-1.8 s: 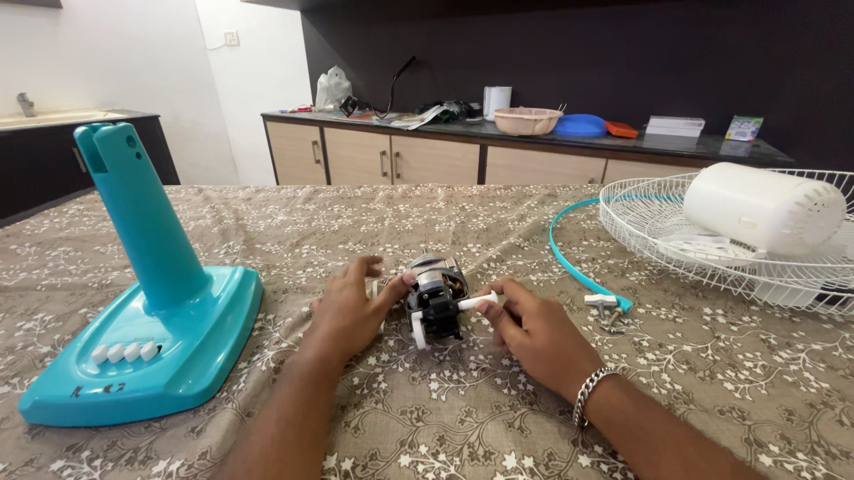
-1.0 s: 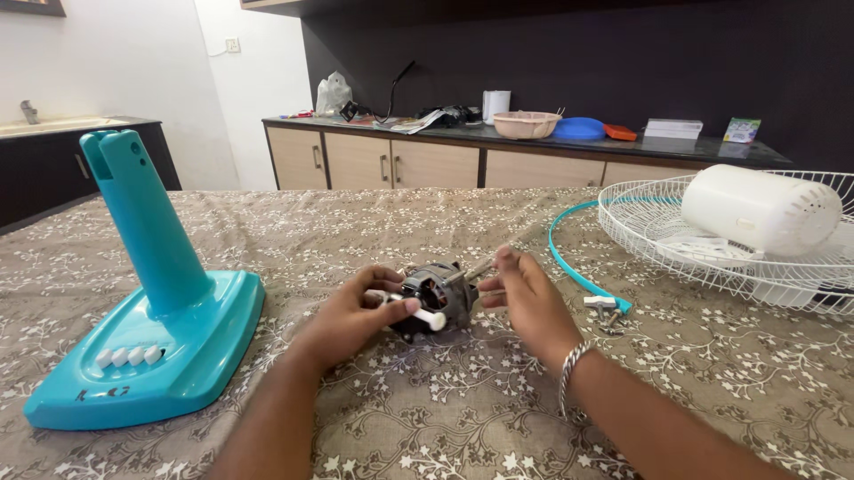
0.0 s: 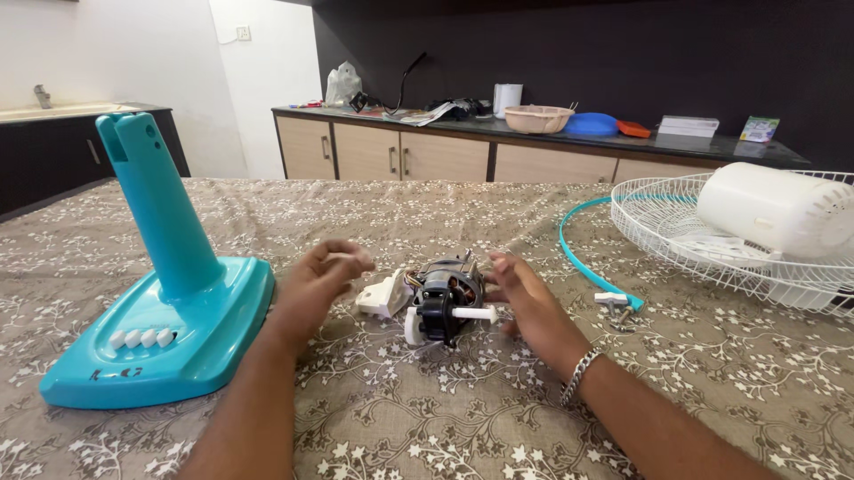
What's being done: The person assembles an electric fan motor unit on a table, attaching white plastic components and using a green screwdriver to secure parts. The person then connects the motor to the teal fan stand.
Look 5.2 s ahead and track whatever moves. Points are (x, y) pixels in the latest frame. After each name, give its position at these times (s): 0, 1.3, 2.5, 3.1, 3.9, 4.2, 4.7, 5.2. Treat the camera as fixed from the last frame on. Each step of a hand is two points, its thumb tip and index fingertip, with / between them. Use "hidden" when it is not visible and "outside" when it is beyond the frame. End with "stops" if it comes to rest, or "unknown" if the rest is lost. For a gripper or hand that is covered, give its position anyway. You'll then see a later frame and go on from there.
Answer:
fan motor with white plastic bracket: (446, 297) (475, 268) (450, 285) (446, 283) (456, 280) (446, 295) (449, 288) (455, 284)
left hand: (360, 258)/(361, 254) (409, 262)/(404, 241) (382, 277)/(379, 264) (404, 296)/(382, 270) (415, 286)/(393, 229) (401, 309)/(392, 259) stops
right hand: (507, 263)/(493, 258) (530, 259)/(511, 293) (451, 408)/(469, 342) (441, 224)/(445, 259) (468, 217)/(482, 186) (444, 256)/(447, 240) (428, 341)/(462, 239) (437, 343)/(490, 233)

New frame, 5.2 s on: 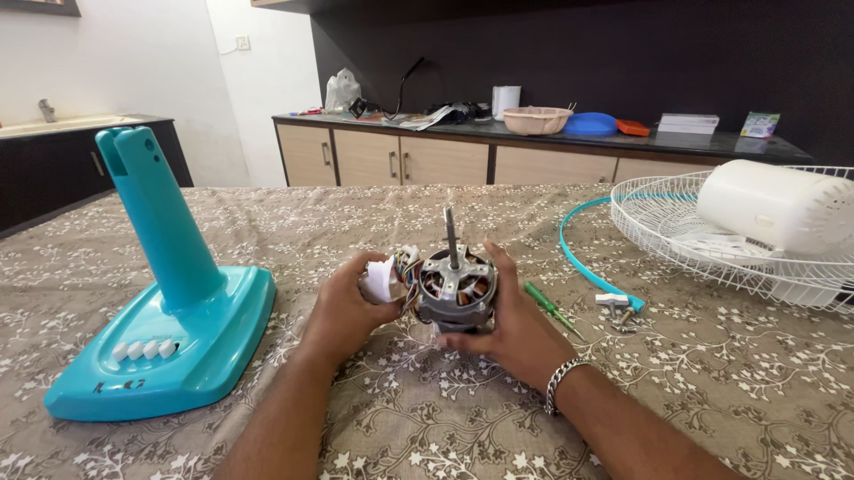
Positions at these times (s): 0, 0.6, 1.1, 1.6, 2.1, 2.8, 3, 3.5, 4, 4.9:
fan motor with white plastic bracket: (455, 289) (475, 284) (472, 292) (467, 286) (464, 272) stops
left hand: (399, 314)/(388, 268) (426, 289)/(396, 256) (430, 290)/(390, 261) (414, 292)/(394, 273) (417, 301)/(400, 280) (452, 330)/(441, 293) (452, 328)/(441, 295) (433, 319)/(431, 291) (433, 316)/(434, 292) (439, 309)/(429, 275)
right hand: (438, 349)/(488, 237) (467, 293)/(497, 265) (477, 274)/(481, 296) (458, 321)/(485, 256) (471, 302)/(490, 280) (536, 260)/(552, 260) (528, 289)/(540, 279) (498, 327)/(497, 309) (491, 328)/(490, 311) (594, 303)/(603, 292)

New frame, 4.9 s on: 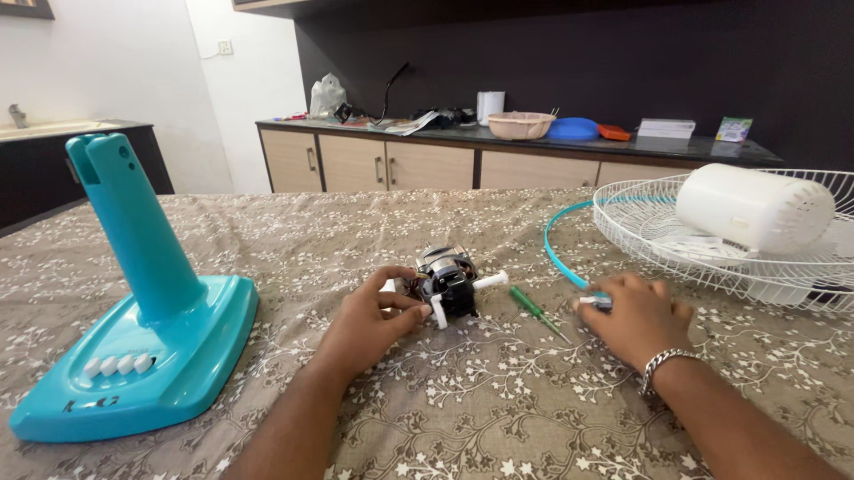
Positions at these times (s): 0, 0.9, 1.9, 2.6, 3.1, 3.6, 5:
small metal bolt: (594, 317) (594, 317) (594, 317) (594, 317) hidden hidden (573, 318)
small white plastic knob: (592, 301) (570, 301) stops
left hand: (423, 315)/(413, 280) (422, 310)/(412, 279) (421, 310)/(411, 280) (422, 309)/(411, 280) (420, 309)/(408, 280) (421, 309)/(409, 279) (414, 294)/(405, 274)
right hand: (577, 305)/(585, 294) (637, 289)/(623, 288) (596, 309)/(593, 303) (605, 322)/(596, 314) (567, 320)/(576, 308) (580, 317)/(584, 310) (569, 334)/(580, 312)

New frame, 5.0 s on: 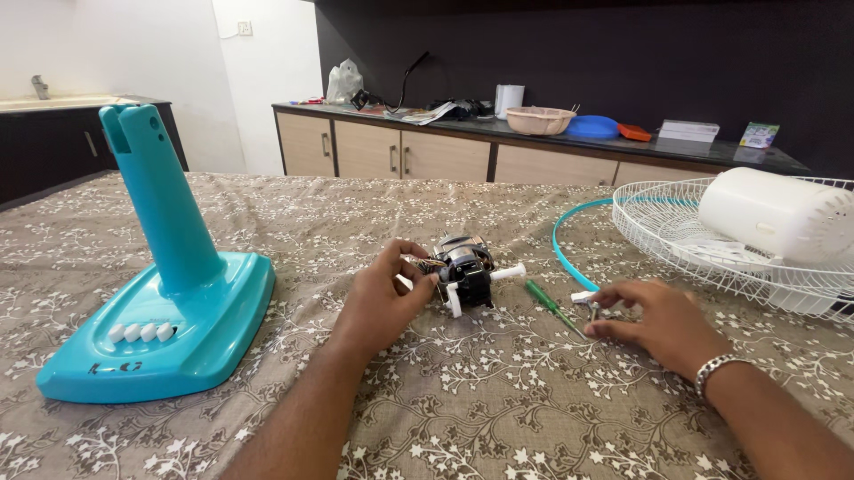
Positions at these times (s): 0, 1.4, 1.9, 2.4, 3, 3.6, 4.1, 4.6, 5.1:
small metal bolt: (594, 313) (488, 298) (486, 302) (487, 296) (490, 294) (489, 292) (486, 287) (485, 287) (490, 302)
left hand: (432, 282)/(423, 262) (478, 311)/(479, 297) (476, 301)/(477, 303) (475, 291)/(470, 318) (479, 289)/(481, 303) (477, 288)/(479, 302) (473, 285)/(479, 297) (472, 284)/(476, 295) (478, 300)/(479, 301)
right hand: (585, 331)/(596, 310) (495, 305)/(500, 297) (494, 307)/(487, 297) (497, 308)/(495, 289) (500, 299)/(497, 301) (516, 301)/(497, 293) (486, 321)/(500, 327) (487, 322)/(502, 308) (506, 295)/(500, 327)

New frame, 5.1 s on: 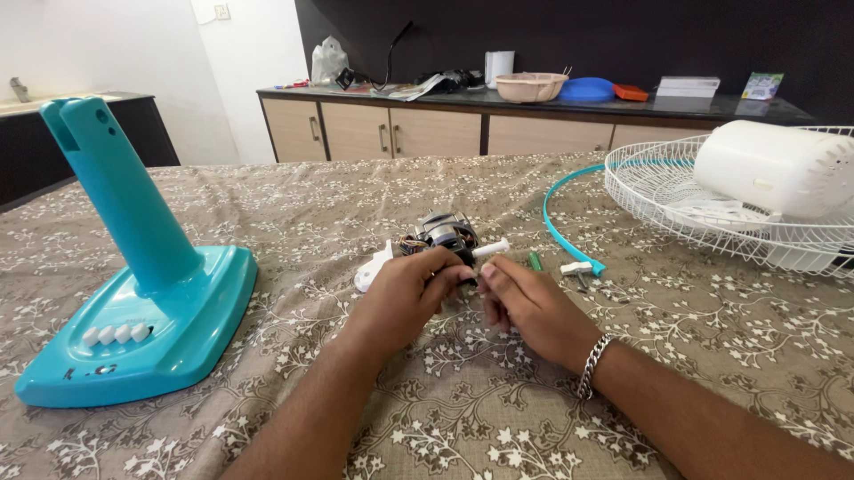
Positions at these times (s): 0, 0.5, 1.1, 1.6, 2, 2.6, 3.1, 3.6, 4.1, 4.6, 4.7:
left hand: (462, 274)/(464, 275) (465, 274)/(463, 271) (460, 271)/(466, 263) (462, 277)/(466, 266) (468, 284)/(473, 269) (469, 267)/(466, 258) (470, 262)/(464, 264) (473, 268)/(468, 268) (464, 258)/(470, 317) (455, 264)/(467, 295) (451, 268)/(470, 287)
right hand: (491, 267)/(487, 300) (499, 260)/(486, 276) (511, 252)/(479, 287) (523, 246)/(489, 278) (496, 267)/(493, 302) (485, 275)/(484, 267) (488, 271)/(477, 278) (494, 268)/(489, 278) (496, 268)/(494, 281) (496, 268)/(492, 269) (498, 267)/(492, 267)

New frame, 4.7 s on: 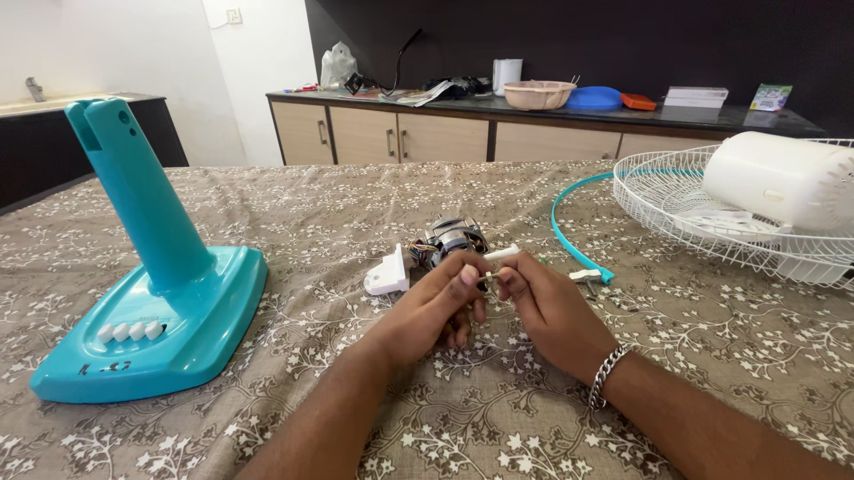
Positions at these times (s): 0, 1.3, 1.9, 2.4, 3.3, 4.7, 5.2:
left hand: (459, 274)/(477, 293) (442, 255)/(468, 296) (451, 253)/(467, 307) (441, 254)/(470, 299) (473, 266)/(466, 318) (453, 256)/(443, 249) (445, 254)/(437, 246)
right hand: (506, 274)/(499, 274) (508, 267)/(510, 284) (506, 268)/(505, 281) (505, 269)/(504, 282) (500, 278)/(494, 280) (575, 222)/(561, 245) (589, 251)/(600, 259)

